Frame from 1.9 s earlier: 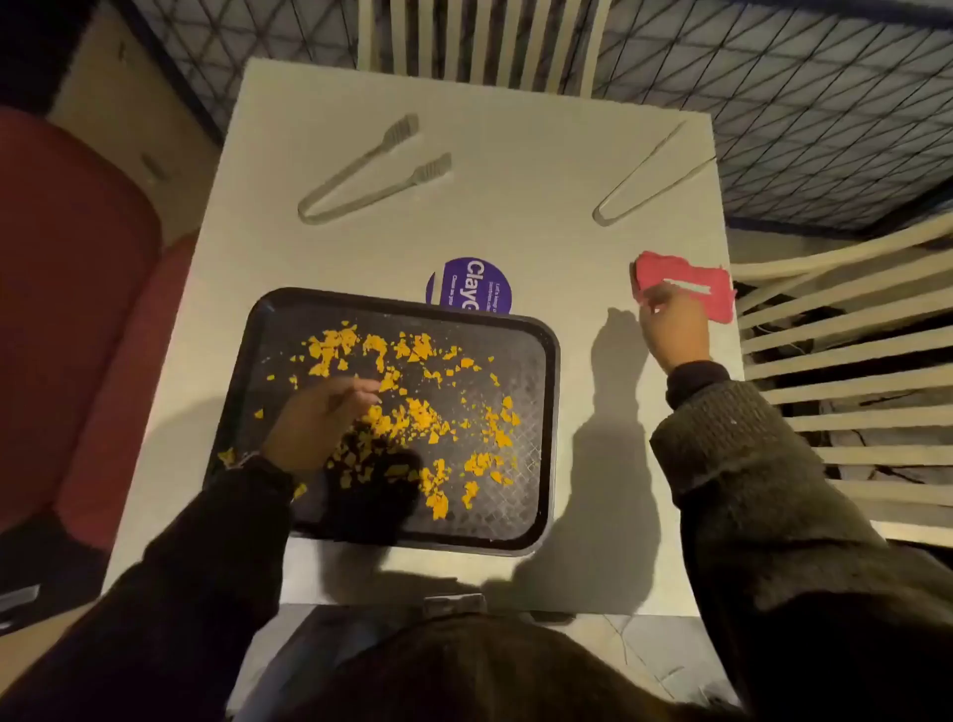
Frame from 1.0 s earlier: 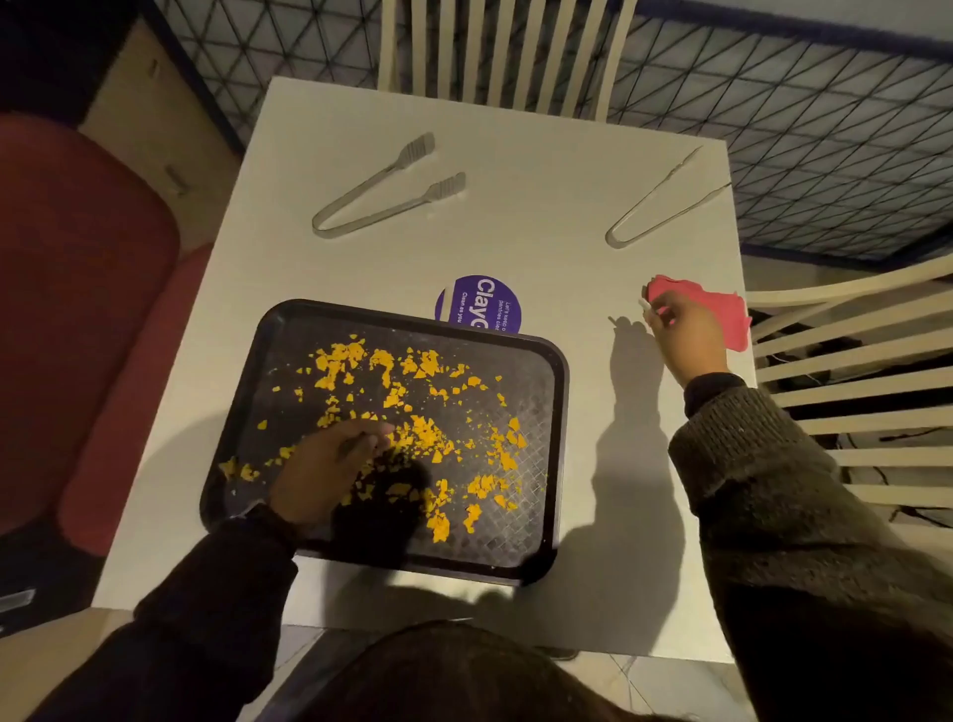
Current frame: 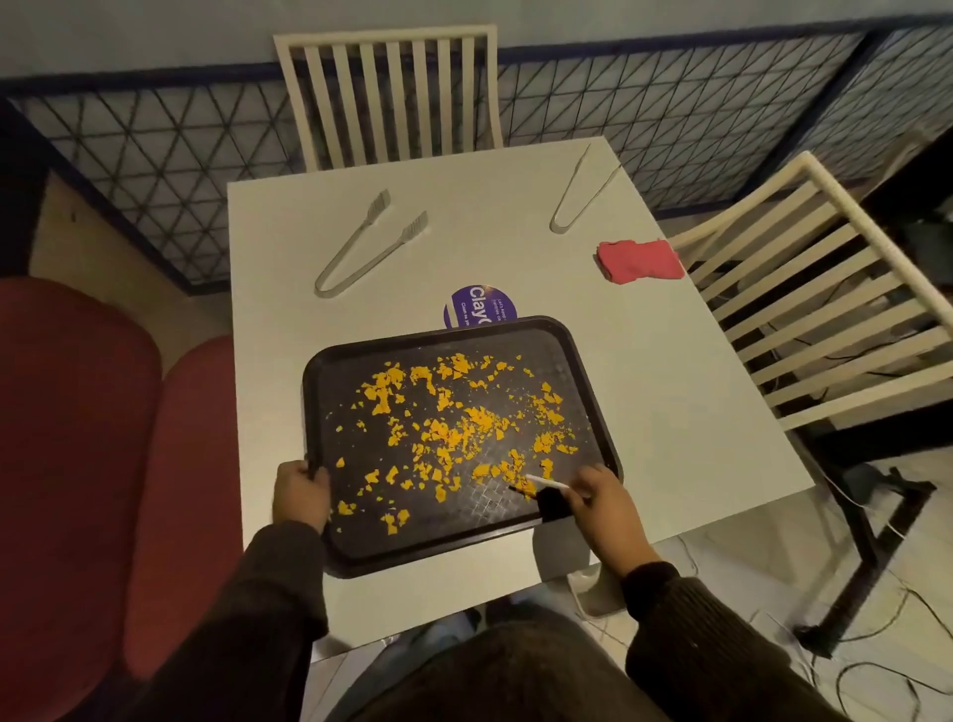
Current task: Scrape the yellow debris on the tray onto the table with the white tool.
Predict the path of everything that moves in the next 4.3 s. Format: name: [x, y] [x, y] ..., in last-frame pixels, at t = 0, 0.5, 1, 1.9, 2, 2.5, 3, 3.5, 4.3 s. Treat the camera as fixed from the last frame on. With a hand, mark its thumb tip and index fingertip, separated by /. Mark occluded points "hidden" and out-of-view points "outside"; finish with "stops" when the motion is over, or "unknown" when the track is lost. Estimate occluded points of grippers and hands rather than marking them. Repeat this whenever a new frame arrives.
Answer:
dark plastic tray: [456, 438] [453, 442] [460, 434] [462, 439] [461, 438] [461, 433] [460, 427] [462, 422] [458, 418]
small white scraper stick: [549, 482] [507, 497] [411, 559] [412, 492] [383, 527] [370, 498] [389, 453] [351, 432] [361, 452]
yellow crumb debris: [454, 429] [454, 429] [454, 429] [471, 428] [471, 431] [472, 428] [477, 417] [482, 413] [481, 410]
left hand: [320, 474]/[315, 475] [312, 460]/[305, 429] [312, 468]/[308, 431] [304, 481]/[311, 438] [303, 483]/[311, 436] [293, 480]/[297, 444] [300, 459]/[306, 431] [307, 451]/[317, 412] [291, 428]/[309, 399]
right hand: [566, 489]/[563, 499] [523, 510]/[521, 518] [445, 544]/[432, 544] [431, 496]/[428, 506] [411, 527]/[407, 535] [390, 506]/[389, 514] [402, 469]/[403, 478] [367, 449]/[366, 456] [378, 471]/[377, 470]

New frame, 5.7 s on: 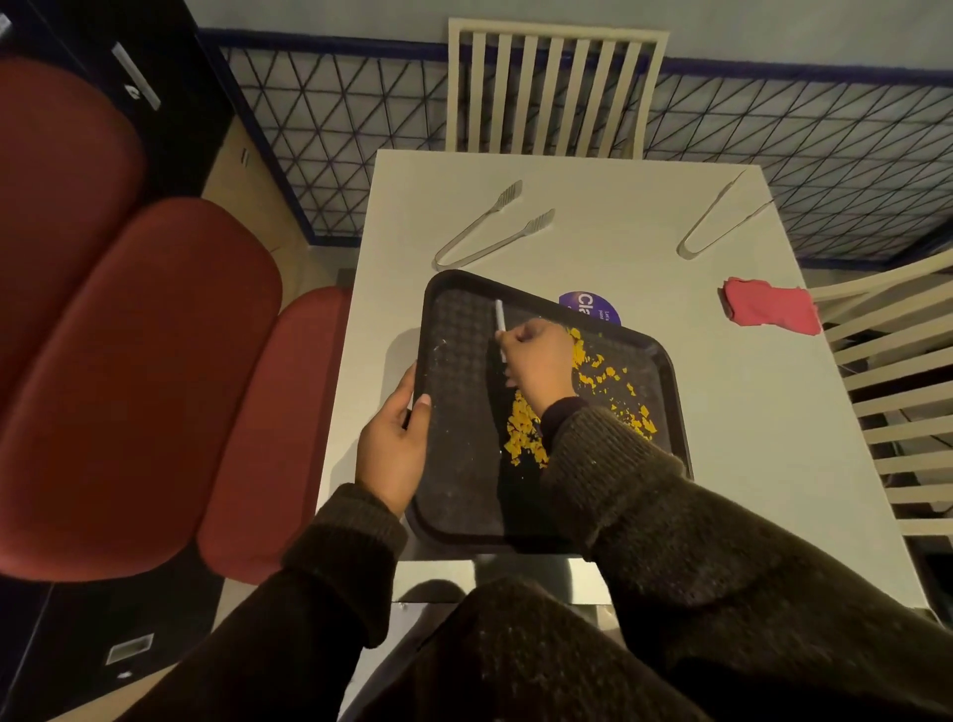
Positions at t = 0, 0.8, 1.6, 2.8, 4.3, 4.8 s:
dark plastic tray: [545, 415] [551, 412] [584, 412] stops
small white scraper stick: [500, 320] [462, 341] [574, 429] [661, 473] [557, 355] [621, 353]
yellow crumb debris: [573, 390] [593, 402] [617, 409] [638, 392] [674, 397] [692, 409]
left hand: [422, 397]/[420, 357] [429, 389]/[428, 347] [463, 365]/[468, 325] [467, 360]/[473, 324] [472, 370]/[470, 329] [475, 375]/[475, 330]
right hand: [505, 333]/[506, 347] [460, 362]/[467, 370] [581, 453]/[578, 459] [666, 492]/[664, 501] [568, 376]/[563, 377] [621, 371]/[615, 377]

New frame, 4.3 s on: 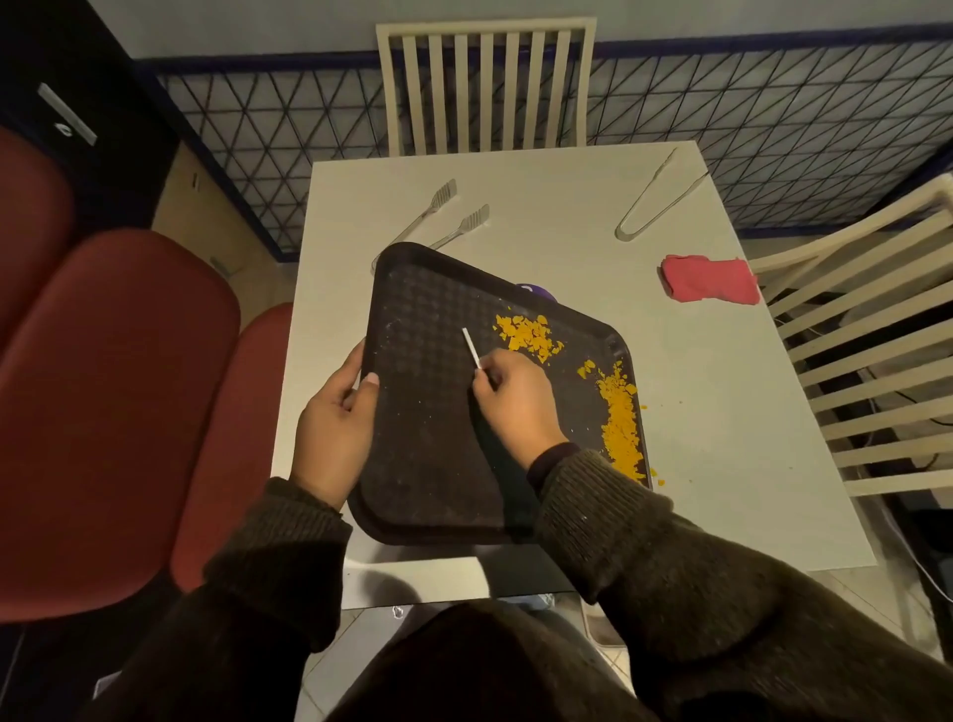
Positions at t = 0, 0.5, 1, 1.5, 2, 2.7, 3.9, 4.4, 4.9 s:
dark plastic tray: [497, 402] [495, 401] [497, 399] [502, 391] [539, 373] [552, 367] [538, 347] stops
small white scraper stick: [472, 350] [542, 341] [541, 329] [540, 337] [603, 383] [585, 404] [627, 517] [628, 518] [624, 490]
yellow crumb debris: [588, 380] [615, 390] [619, 386] [625, 395] [644, 380] [658, 413] [628, 436] [634, 439] [639, 436]
left hand: [373, 373]/[371, 332] [377, 378]/[376, 333] [380, 371]/[378, 326] [395, 361]/[391, 304] [439, 332]/[438, 269] [455, 315]/[464, 252] [408, 323]/[400, 266] [418, 320]/[409, 260] [413, 313]/[407, 257]
right hand: [483, 369]/[481, 371] [543, 359]/[540, 366] [544, 346]/[538, 356] [540, 355]/[536, 362] [605, 408]/[594, 413] [590, 426]/[592, 436] [651, 524]/[644, 528] [651, 525]/[647, 533] [646, 506]/[648, 515]

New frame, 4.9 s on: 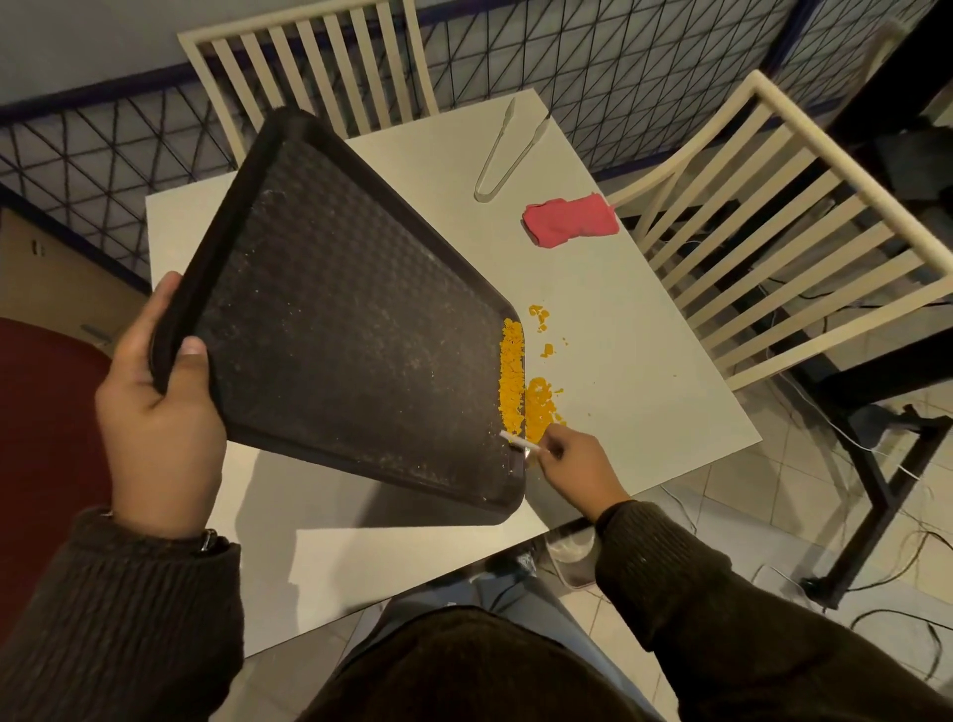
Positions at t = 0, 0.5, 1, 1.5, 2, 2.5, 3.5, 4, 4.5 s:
dark plastic tray: [354, 327] [346, 335] [341, 340] [341, 337] [337, 348] [329, 354] stops
small white scraper stick: [521, 442] [542, 412] [534, 397] [520, 441] [506, 436] [503, 439] [511, 406] [513, 383] [506, 373]
yellow crumb debris: [523, 387] [521, 384] [517, 385] [520, 390] [523, 390] [521, 393] [519, 376] [519, 363] [520, 361]
left hand: [181, 332]/[167, 274] [172, 333]/[153, 267] [168, 332]/[151, 270] [169, 327]/[151, 261] [156, 330]/[133, 262] [141, 331]/[125, 266] [122, 333]/[112, 273] [124, 335]/[112, 276] [128, 340]/[112, 279]
right hand: [545, 451]/[546, 458] [557, 431]/[552, 418] [554, 423]/[539, 420] [553, 454]/[540, 454] [522, 447]/[519, 447] [519, 451]/[519, 454] [521, 418]/[521, 421] [520, 395]/[522, 401] [512, 382]/[516, 392]

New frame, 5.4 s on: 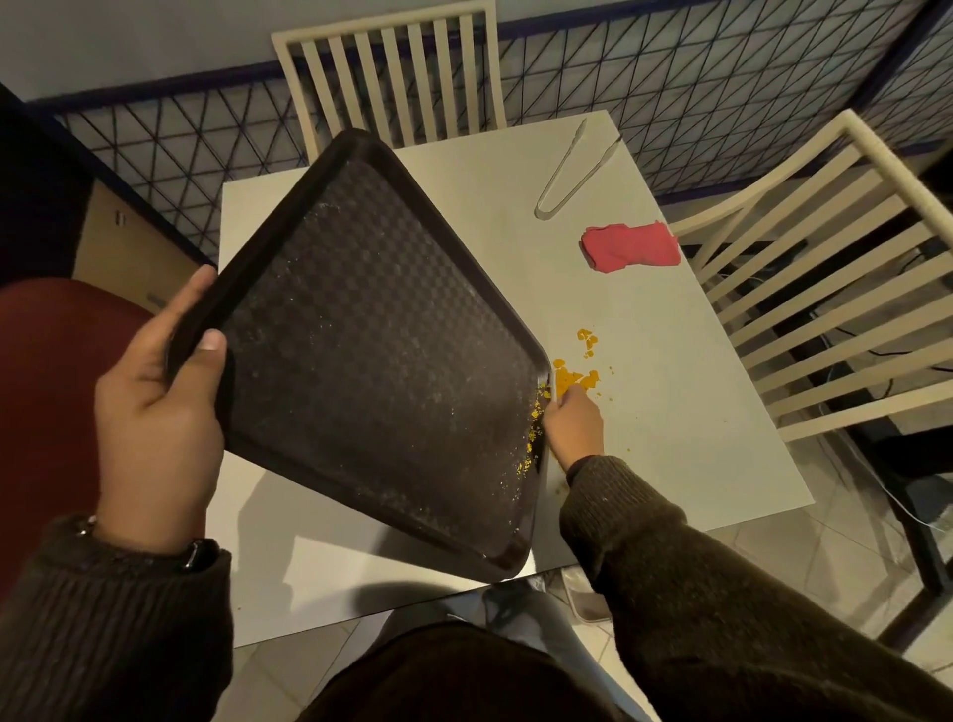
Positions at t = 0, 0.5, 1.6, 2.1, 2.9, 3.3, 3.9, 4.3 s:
dark plastic tray: [381, 360] [384, 360] [387, 358] [388, 357] [389, 351] [388, 350] [402, 344] [506, 231]
small white scraper stick: [554, 387] [546, 410] [557, 445] [561, 417] [568, 386] [560, 405] [579, 368] [543, 363]
yellow crumb debris: [573, 380] [573, 402] [569, 433] [571, 424] [566, 420] [574, 420] [594, 421] [594, 421]
left hand: [207, 329]/[204, 267] [211, 327]/[209, 263] [218, 319]/[217, 253] [217, 315]/[219, 256] [219, 315]/[218, 251] [217, 314]/[219, 253] [232, 300]/[231, 237] [342, 233]/[332, 127]
right hand: [558, 404]/[557, 410] [558, 428]/[556, 440] [587, 450]/[576, 456] [587, 427]/[579, 432] [595, 382]/[583, 383] [580, 394]/[572, 396] [596, 389]/[590, 387] [540, 388]/[533, 398]

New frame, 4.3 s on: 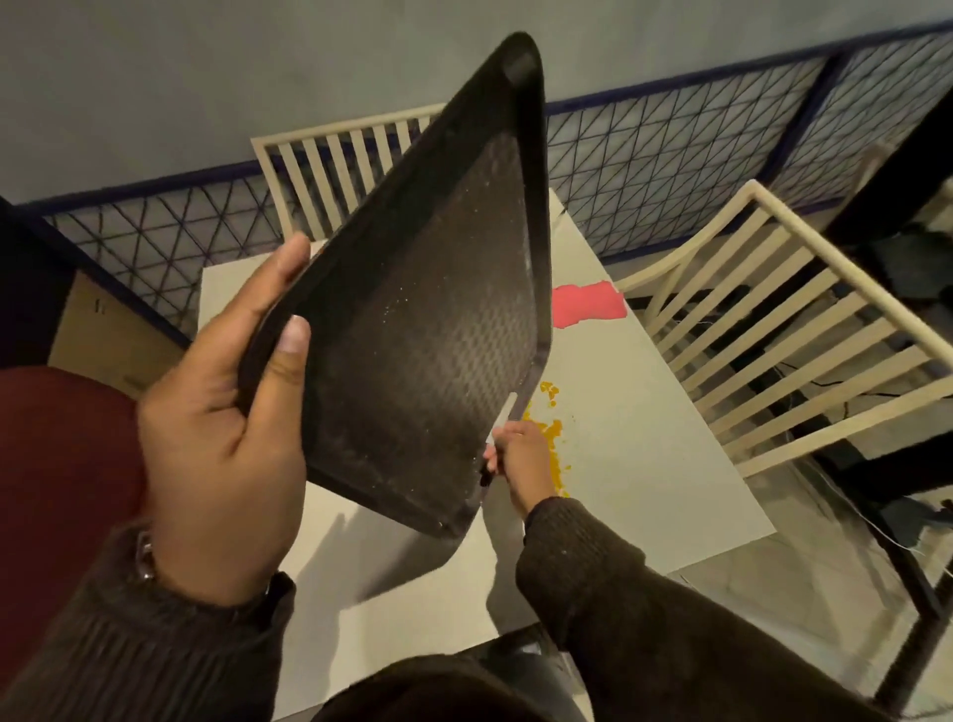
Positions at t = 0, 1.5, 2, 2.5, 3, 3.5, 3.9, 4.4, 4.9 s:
dark plastic tray: [424, 313] [333, 361] [338, 352] [332, 367] [330, 368] [335, 379] [338, 376] [339, 372] [343, 369]
small white scraper stick: [503, 415] [494, 433] [451, 521] [484, 461] [525, 507] [524, 465] [515, 466] [507, 474] [536, 441]
left hand: [290, 325]/[283, 246] [126, 381]/[113, 346] [144, 370]/[134, 332] [132, 373]/[116, 332] [120, 373]/[110, 332] [136, 393]/[122, 341] [142, 398]/[120, 345] [160, 401]/[142, 344] [166, 395]/[149, 338]
right hand: [503, 439]/[496, 450] [505, 444]/[497, 453] [470, 522]/[464, 524] [500, 477]/[491, 479] [548, 501]/[540, 509] [547, 476]/[547, 485] [524, 490]/[528, 500] [516, 492]/[521, 506] [535, 467]/[526, 474]

